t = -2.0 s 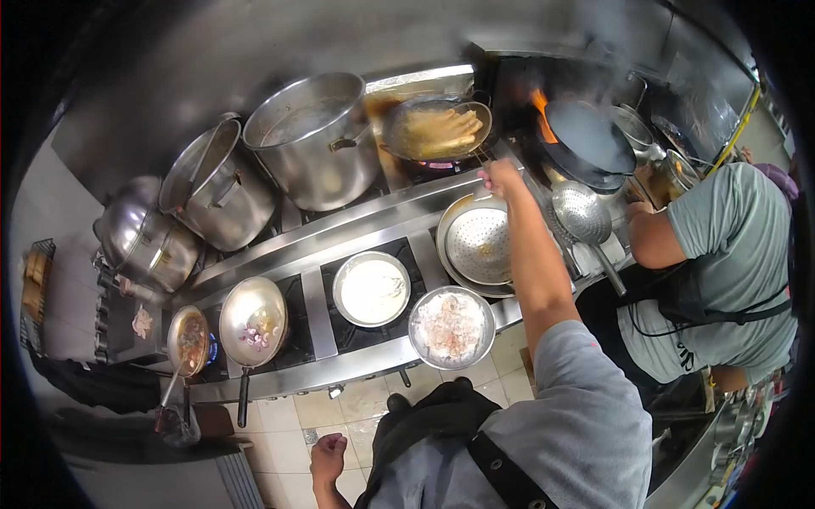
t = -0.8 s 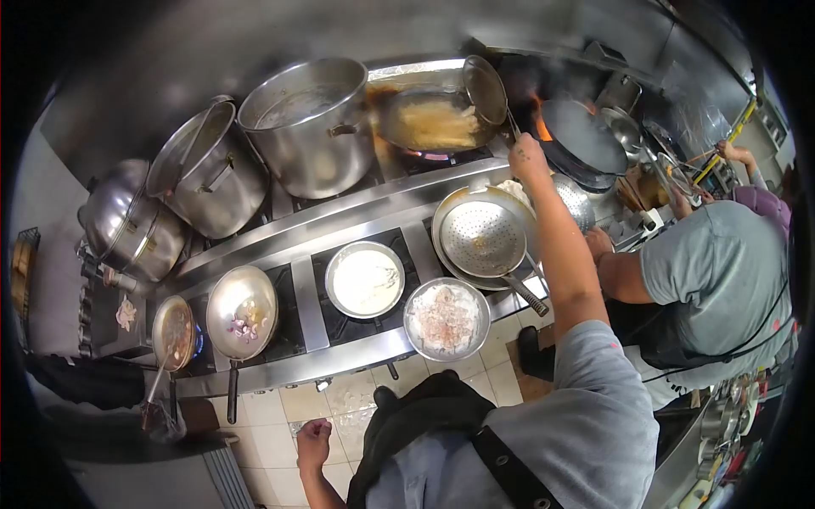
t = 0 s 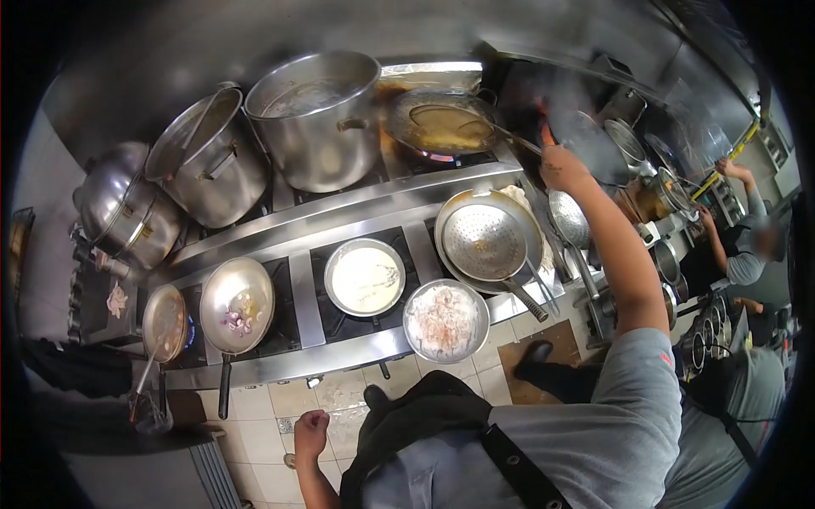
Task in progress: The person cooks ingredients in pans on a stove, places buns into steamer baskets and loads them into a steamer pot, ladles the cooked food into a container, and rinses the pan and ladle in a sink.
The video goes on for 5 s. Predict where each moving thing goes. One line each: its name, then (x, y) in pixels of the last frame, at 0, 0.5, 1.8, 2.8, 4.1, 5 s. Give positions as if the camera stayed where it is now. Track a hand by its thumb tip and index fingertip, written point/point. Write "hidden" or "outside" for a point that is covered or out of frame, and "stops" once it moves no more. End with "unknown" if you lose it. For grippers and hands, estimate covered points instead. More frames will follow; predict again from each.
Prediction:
wire mesh skimmer: (452, 123) (452, 118) (495, 115) (469, 132) (480, 114) (451, 131)
right hand: (549, 155)/(551, 155) (547, 136)/(548, 138) (507, 150)/(500, 153) (507, 150)/(500, 143) (495, 156)/(490, 159) (493, 110)/(488, 105)

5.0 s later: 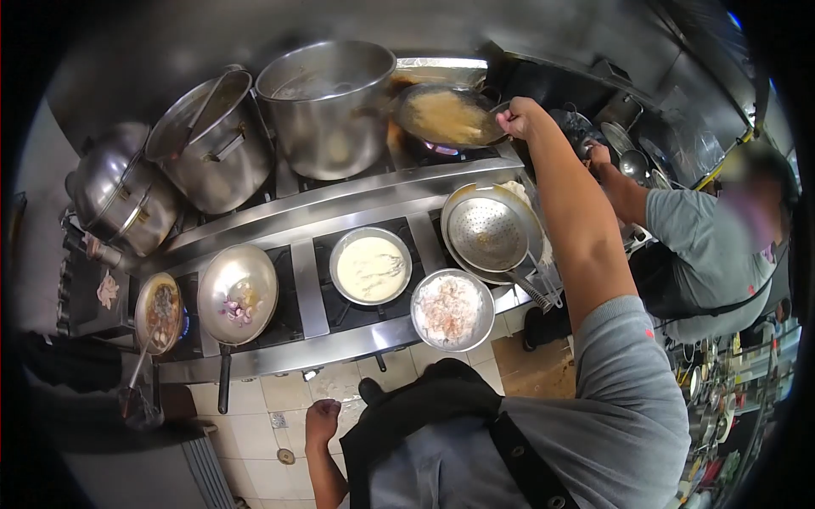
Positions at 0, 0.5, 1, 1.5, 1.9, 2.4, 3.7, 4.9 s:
wire mesh skimmer: (466, 125) (477, 129) (429, 128) (481, 115) (501, 80) (483, 84) (493, 92) (480, 125)
left hand: (337, 401)/(333, 400) (307, 401)/(305, 400) (302, 413)/(303, 416) (317, 406)/(315, 413) (372, 397)/(368, 406) (396, 426)/(395, 428) (393, 427)/(390, 432) (390, 423)/(387, 429)
right hand: (508, 107)/(504, 102) (480, 62)/(475, 62) (487, 118)/(471, 118) (547, 133)/(543, 138) (577, 102)/(575, 102) (559, 107)/(558, 106) (560, 121)/(562, 123) (548, 140)/(552, 148)

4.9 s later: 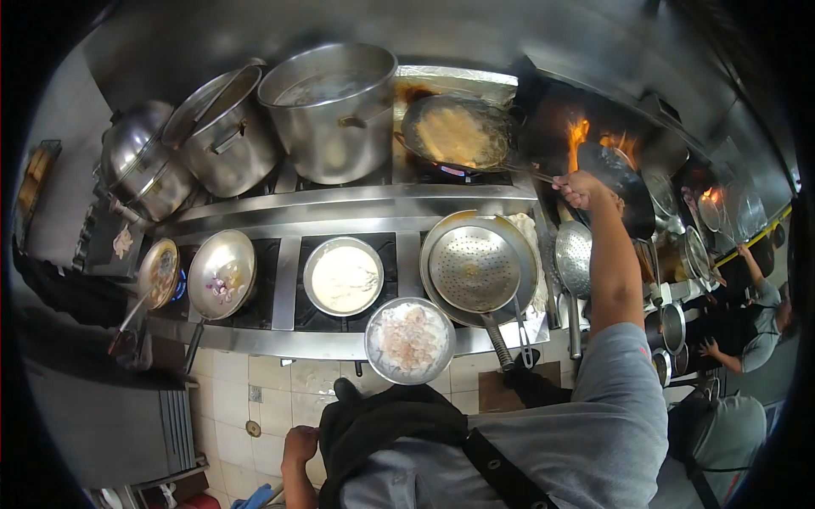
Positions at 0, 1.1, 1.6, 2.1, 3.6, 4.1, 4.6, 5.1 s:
wire mesh skimmer: (476, 148) (472, 145) (455, 144) (472, 141) stops
left hand: (318, 429)/(316, 433) (321, 433)/(319, 434) (324, 431)/(320, 431) (326, 430)/(322, 431) (300, 427)/(298, 429) (269, 442)/(273, 448) (251, 478)/(252, 481) (212, 435)/(216, 436)
right hand: (556, 174)/(558, 185) (539, 179)/(538, 186) (529, 184)/(527, 190) (529, 186)/(527, 189) (511, 179)/(498, 185) (306, 344)/(310, 355) (248, 431)/(265, 431) (227, 415)/(240, 413)

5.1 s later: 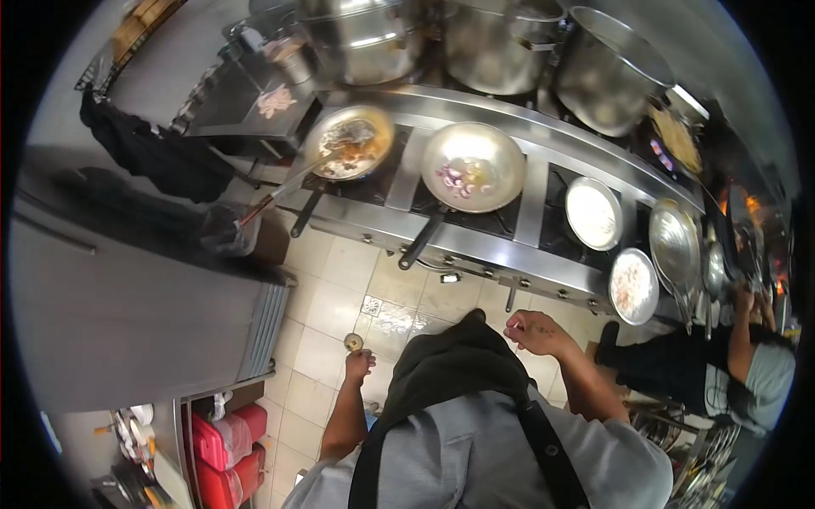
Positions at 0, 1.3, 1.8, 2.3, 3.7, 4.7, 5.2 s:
left hand: (368, 351)/(371, 352) (309, 286)/(307, 286) (374, 298)/(371, 298) (344, 339)/(344, 338) (392, 311)/(383, 311) (472, 328)/(464, 327) (485, 321)/(478, 319)
right hand: (509, 327)/(515, 326) (446, 281)/(434, 288) (393, 455)/(396, 452) outside unknown

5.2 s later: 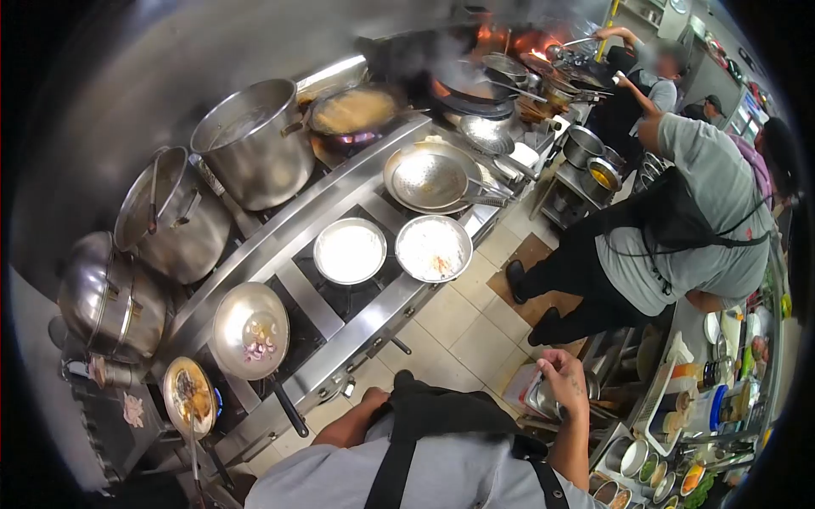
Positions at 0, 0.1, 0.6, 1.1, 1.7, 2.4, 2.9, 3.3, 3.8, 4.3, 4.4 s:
yellow long-nosed gas lighter: hidden hidden hidden hidden (758, 407) (725, 346) (350, 392) (403, 411) (435, 405) (458, 408) (452, 408)
left hand: (388, 393)/(385, 396) (384, 395)/(387, 398) (399, 412)/(396, 414) (403, 420)/(396, 421) (397, 418)/(384, 418) (374, 434)/(367, 433) (353, 442)/(353, 444) (359, 444)/(357, 443) (369, 462)/(363, 465) (367, 469)/(366, 476) (363, 470)/(364, 476)
right hand: (544, 359)/(547, 351) (547, 360)/(549, 353) (544, 400)/(543, 388) (615, 438)/(610, 428) unknown

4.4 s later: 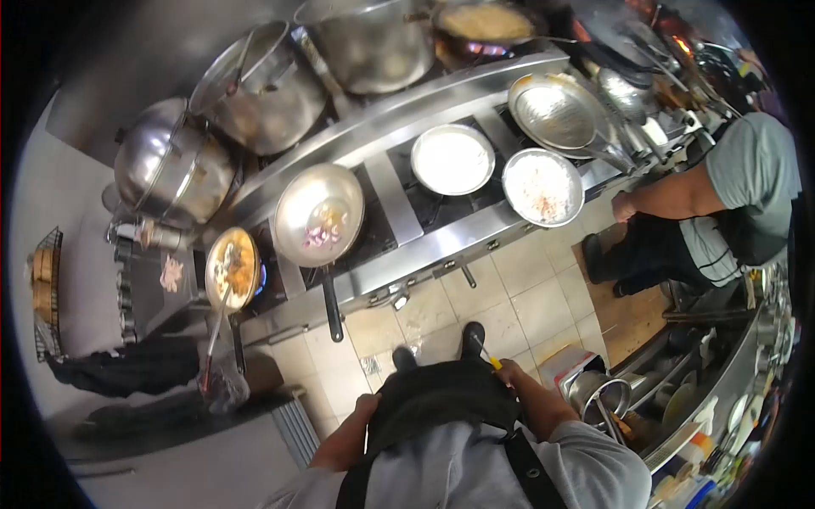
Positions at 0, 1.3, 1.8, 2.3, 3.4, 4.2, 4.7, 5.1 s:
yellow long-nosed gas lighter: (494, 361) (363, 276) (363, 268) (365, 265) (603, 506) hidden hidden hidden
left hand: (380, 391)/(378, 397) (352, 334)/(360, 332) (367, 281)/(380, 276) (349, 346)/(359, 353) (328, 307)/(347, 315) (342, 313)/(349, 319) (329, 322)/(345, 318) (342, 380)/(342, 381)
right hand: (491, 369)/(497, 368) (363, 267)/(357, 272) (369, 255)/(365, 260) (368, 255)/(366, 258) (580, 507)/(604, 500) unknown

